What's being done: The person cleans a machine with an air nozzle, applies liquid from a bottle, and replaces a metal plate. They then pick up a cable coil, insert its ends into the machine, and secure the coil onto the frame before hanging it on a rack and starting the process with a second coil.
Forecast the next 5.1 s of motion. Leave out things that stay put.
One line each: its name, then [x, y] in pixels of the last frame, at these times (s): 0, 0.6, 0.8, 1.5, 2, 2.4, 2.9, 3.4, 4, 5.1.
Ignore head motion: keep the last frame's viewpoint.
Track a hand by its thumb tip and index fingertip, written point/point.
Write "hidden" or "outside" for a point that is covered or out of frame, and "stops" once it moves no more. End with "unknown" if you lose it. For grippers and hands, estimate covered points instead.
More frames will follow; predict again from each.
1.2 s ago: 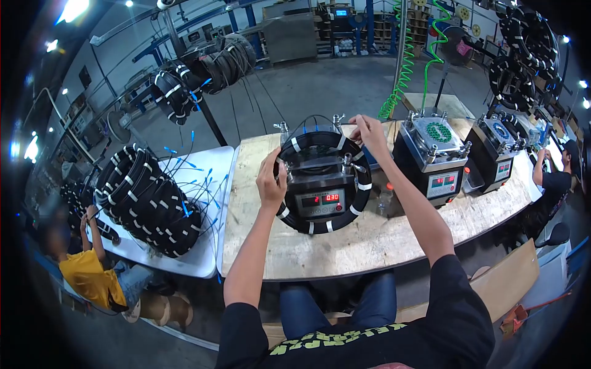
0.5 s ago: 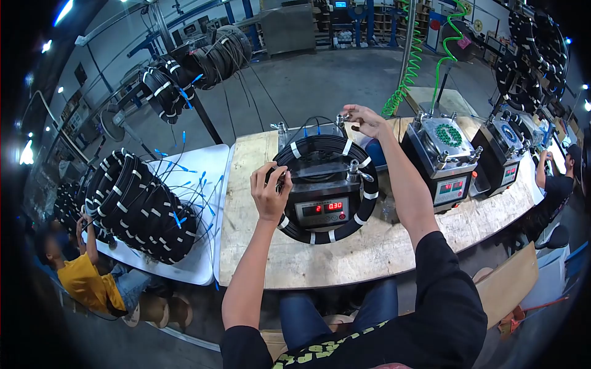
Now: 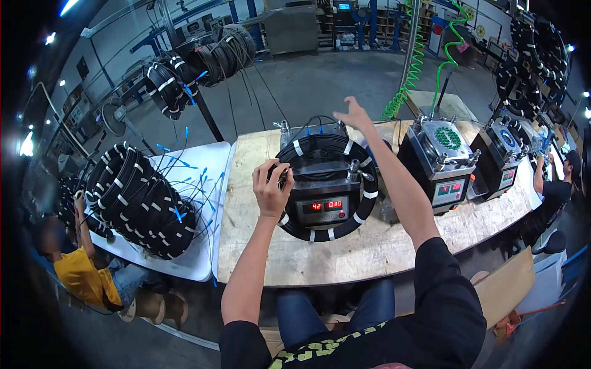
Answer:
left hand: [287, 171]/[286, 166] [288, 172]/[285, 167] [285, 171]/[277, 161] [281, 114]/[283, 124] [271, 123]/[273, 122] [280, 112]/[300, 123] [278, 177]/[272, 171] [276, 184]/[273, 182] [293, 189]/[289, 188] [283, 178]/[267, 168]
right hand: [334, 114]/[347, 101] [345, 138]/[348, 125] [356, 167]/[365, 152] [360, 173]/[370, 160] [361, 174]/[370, 160] [360, 173]/[370, 160] [360, 174]/[370, 161] [361, 175]/[371, 163] [368, 175]/[373, 168] [344, 180]/[354, 157]

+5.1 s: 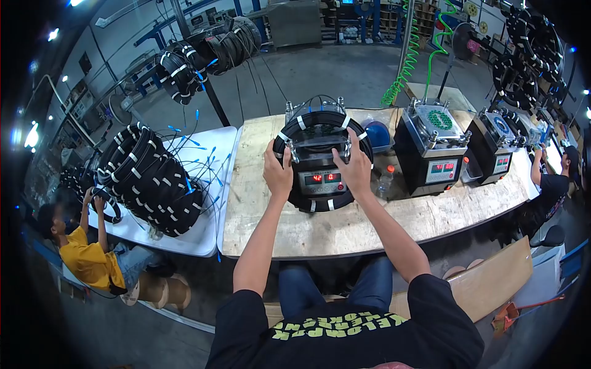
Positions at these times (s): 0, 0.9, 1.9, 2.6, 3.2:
left hand: [287, 148]/[273, 140] [286, 148]/[272, 140] [305, 115]/[309, 108] [285, 120]/[283, 118] [284, 146]/[279, 127]
right hand: [341, 149]/[350, 129] [324, 109]/[322, 107] [360, 117]/[360, 113] [360, 119]/[357, 114] [357, 139]/[359, 121]

